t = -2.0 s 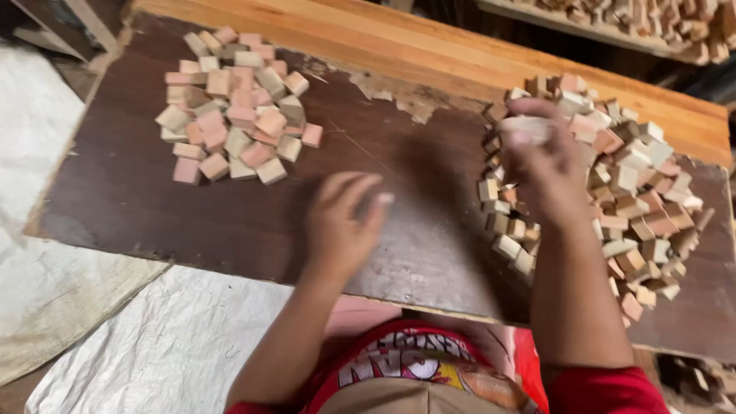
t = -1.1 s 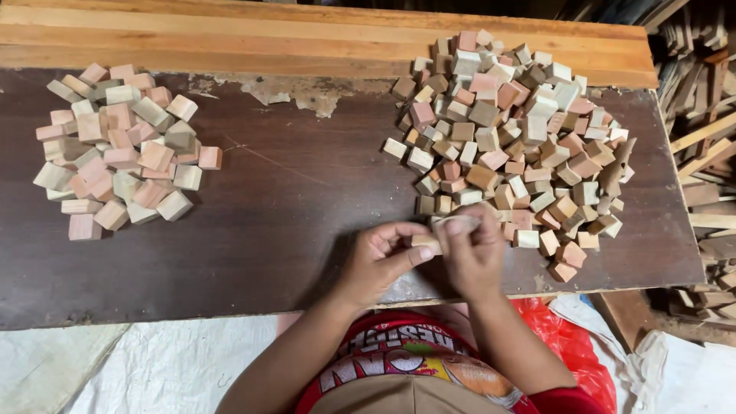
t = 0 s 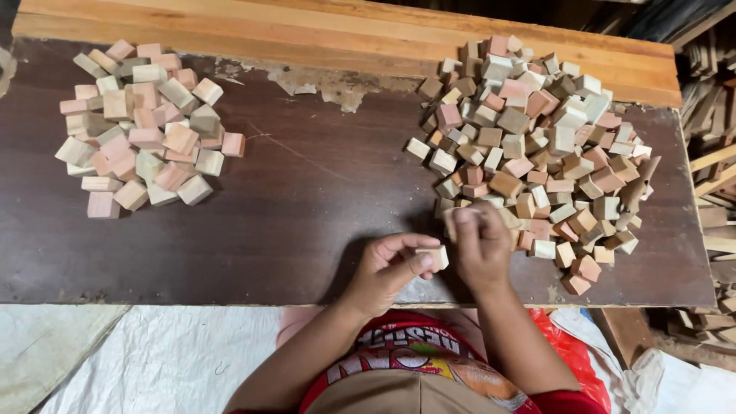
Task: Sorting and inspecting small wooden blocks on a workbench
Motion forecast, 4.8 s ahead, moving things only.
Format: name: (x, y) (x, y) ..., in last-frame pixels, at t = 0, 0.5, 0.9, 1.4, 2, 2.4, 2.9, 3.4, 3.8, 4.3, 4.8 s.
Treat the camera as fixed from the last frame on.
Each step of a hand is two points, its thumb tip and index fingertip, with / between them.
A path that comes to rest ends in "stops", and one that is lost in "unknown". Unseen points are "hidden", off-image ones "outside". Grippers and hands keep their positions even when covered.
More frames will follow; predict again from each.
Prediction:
small folded piece of sandpaper: (457, 219) (455, 224) (454, 252) (449, 252) (457, 230) (440, 250) (469, 218) (442, 238) (443, 248) (452, 237) (452, 234)
pale cream wooden block: (432, 258) (434, 251) (430, 256) (426, 243) (426, 245) (425, 243) (425, 251) (419, 255) (415, 260) (413, 257) (419, 267)
left hand: (432, 259)/(435, 240) (424, 261)/(431, 236) (430, 259)/(434, 230) (428, 252)/(427, 221) (423, 252)/(424, 225) (423, 253)/(425, 226) (421, 258)/(427, 232) (417, 258)/(423, 236) (419, 260)/(428, 243) (419, 261)/(422, 238) (419, 267)/(426, 258)
right hand: (463, 210)/(456, 219) (452, 221)/(458, 229) (450, 243)/(445, 255) (453, 244)/(448, 257) (471, 221)/(464, 232) (431, 246)/(432, 255) (480, 209)/(471, 217) (443, 231)/(448, 245) (426, 243)/(436, 256) (456, 223)/(454, 232) (434, 232)/(446, 238)

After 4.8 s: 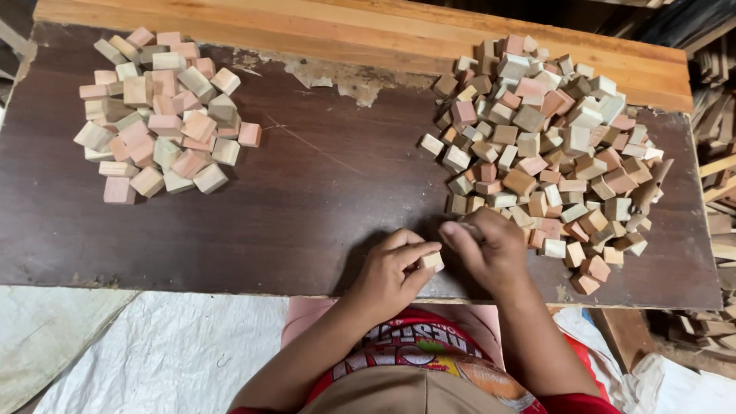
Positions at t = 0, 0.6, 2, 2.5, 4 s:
small folded piece of sandpaper: (465, 230) (464, 222) (448, 248) (443, 250) (442, 254)
left hand: (432, 262)/(439, 254) (432, 260)/(438, 242) (429, 272)/(422, 241) (429, 270)/(425, 238) (432, 266)/(425, 253)
right hand: (447, 228)/(458, 235) (458, 212)/(464, 221) (432, 249)/(443, 254) (434, 253)/(446, 264) (451, 241)/(453, 252)

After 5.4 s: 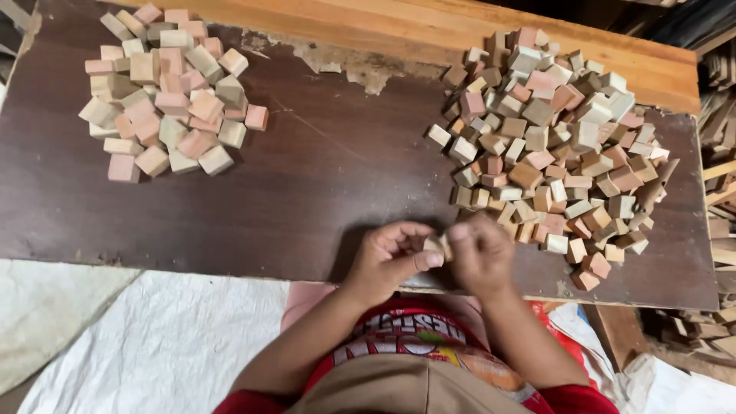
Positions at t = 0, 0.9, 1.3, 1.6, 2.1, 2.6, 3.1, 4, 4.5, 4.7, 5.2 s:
small folded piece of sandpaper: (449, 243) (451, 236) (442, 241) (433, 243) (389, 199) (250, 126) (388, 74) (481, 229) (499, 222) (474, 224) (458, 234)
pale cream wooden block: (434, 247) (432, 237) (422, 240) (414, 241) (356, 202) (218, 141) stops
cream and tan wooden block: (438, 136) (438, 136) (438, 136) (438, 136) (438, 136) (438, 136) (444, 167) (457, 235) (457, 235) (454, 231) (448, 232)
left hand: (440, 258)/(435, 233) (434, 248)/(427, 224) (429, 248)/(424, 227) (426, 253)/(408, 241) (354, 210)/(346, 205) (233, 171)/(217, 160) (338, 167)/(334, 147) (458, 245)/(460, 215) (448, 245)/(453, 221) (443, 238)/(451, 216) (439, 236)/(448, 215)
right hand: (456, 227)/(455, 245) (464, 217)/(461, 233) (437, 222)/(440, 239) (430, 223)/(435, 236) (365, 217)/(363, 201) (229, 143)/(233, 133) (369, 88)/(372, 56) (476, 229)/(491, 211) (507, 212)/(508, 211) (475, 221)/(477, 223) (459, 233)/(460, 231)

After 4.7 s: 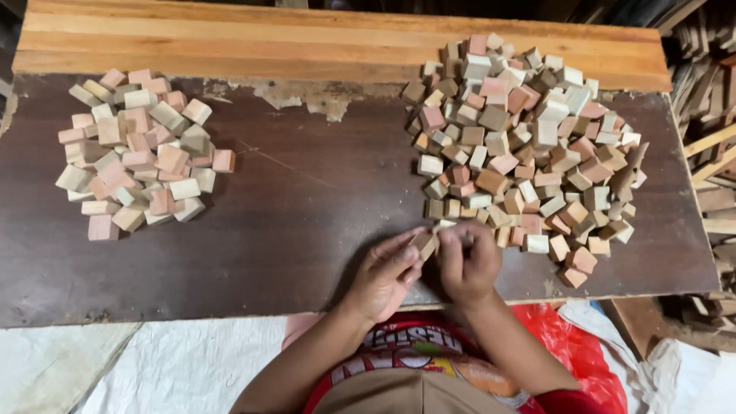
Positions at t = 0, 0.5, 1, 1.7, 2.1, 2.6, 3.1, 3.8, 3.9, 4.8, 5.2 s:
small folded piece of sandpaper: (447, 233) (431, 246) (448, 242) (426, 262) (422, 234) (423, 260) (433, 228) (427, 246) (428, 246) hidden hidden
cream and tan wooden block: (423, 245) (420, 246) (425, 264) (416, 262) (418, 257) (413, 250) (423, 264) (403, 261) (409, 261) (411, 263) (395, 250)
left hand: (416, 252)/(424, 228) (413, 250)/(422, 227) (429, 286)/(420, 245) (424, 270)/(419, 248) (419, 269)/(413, 247) (419, 267)/(410, 239) (426, 277)/(418, 250) (414, 272)/(414, 258) (416, 275)/(412, 268) (411, 271)/(410, 248) (394, 255)/(401, 236)
right hand: (447, 231)/(450, 232) (431, 244)/(434, 242) (434, 235)/(439, 239) (433, 242)/(433, 242) (433, 217)/(434, 218) (426, 240)/(427, 252) (442, 207)/(441, 213) (406, 240)/(415, 240) (413, 239)/(420, 241) (433, 243)/(430, 246) (418, 242)/(421, 248)

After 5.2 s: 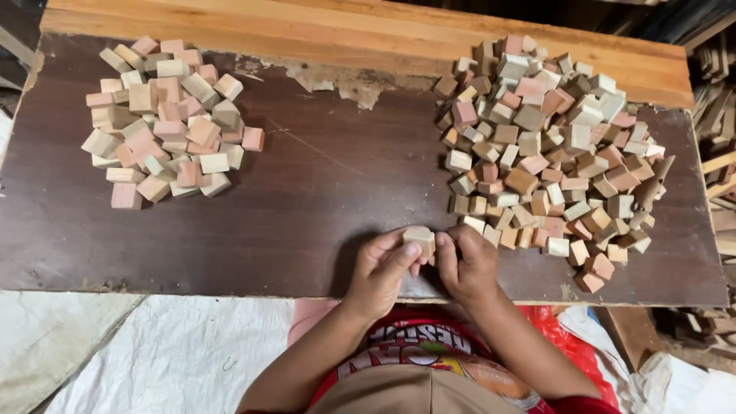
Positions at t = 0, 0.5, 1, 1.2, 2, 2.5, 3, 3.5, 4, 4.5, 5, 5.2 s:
small folded piece of sandpaper: hidden (467, 245) (455, 245) (451, 245) (438, 235) (455, 251) (453, 235) (439, 243) (439, 236) (441, 261) (469, 241) (445, 255)
cream and tan wooden block: (419, 241) (431, 249) (427, 247) (430, 249) (430, 251) (411, 243) (422, 244) (421, 253) (429, 255) (425, 258) (426, 256) (428, 250)
left hand: (419, 246)/(425, 227) (428, 244)/(436, 240) (429, 244)/(434, 233) (429, 246)/(434, 232) (432, 261)/(427, 247) (422, 248)/(416, 220) (427, 256)/(421, 224) (426, 258)/(425, 244) (431, 268)/(430, 245) (439, 272)/(434, 250) (423, 261)/(413, 243) (432, 268)/(418, 241)
right hand: (441, 235)/(443, 241) (497, 229)/(481, 237) (439, 229)/(444, 231) (468, 225)/(461, 238) (436, 226)/(443, 235) (472, 225)/(461, 239) (433, 234)/(449, 213) (442, 231)/(447, 235) (445, 221)/(451, 230) (444, 240)/(444, 254) (487, 215)/(472, 221) (455, 227)/(445, 238)

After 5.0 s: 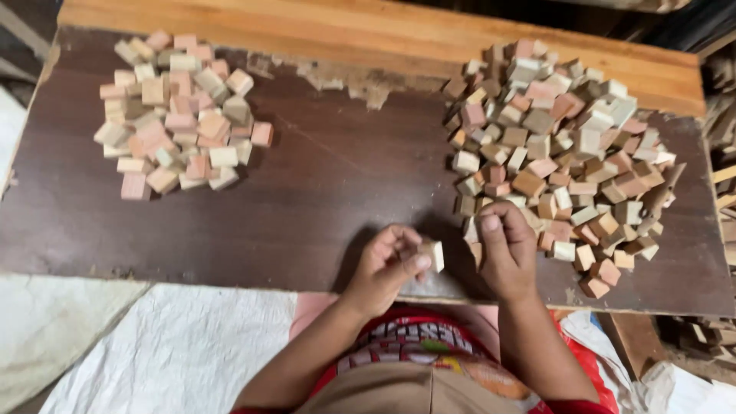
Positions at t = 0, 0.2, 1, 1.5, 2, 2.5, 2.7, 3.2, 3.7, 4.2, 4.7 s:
small folded piece of sandpaper: (475, 241) (450, 254) (435, 243) (430, 249) (430, 248) (428, 257) (428, 252) (451, 209) (323, 163) (260, 118) (501, 149)
cream and tan wooden block: (431, 255) (433, 249) (433, 255) (426, 253) (422, 240) (422, 239) (418, 234) (440, 261) (292, 174) (241, 126) (230, 127)
left hand: (429, 259)/(418, 241) (437, 267)/(424, 240) (437, 262)/(437, 235) (432, 264)/(430, 240) (425, 250)/(421, 225) (425, 249)/(428, 228) (419, 239)/(422, 217) (435, 266)/(434, 240) (291, 186)/(283, 168) (244, 183)/(218, 164) (428, 193)/(434, 168)
right hand: (493, 216)/(479, 221) (461, 227)/(450, 238) (439, 225)/(446, 240) (429, 232)/(442, 250) (436, 239)/(448, 255) (434, 236)/(440, 256) (436, 230)/(442, 255) (465, 185)/(460, 198) (307, 187)/(313, 184) (239, 130)/(266, 123) (498, 159)/(517, 106)

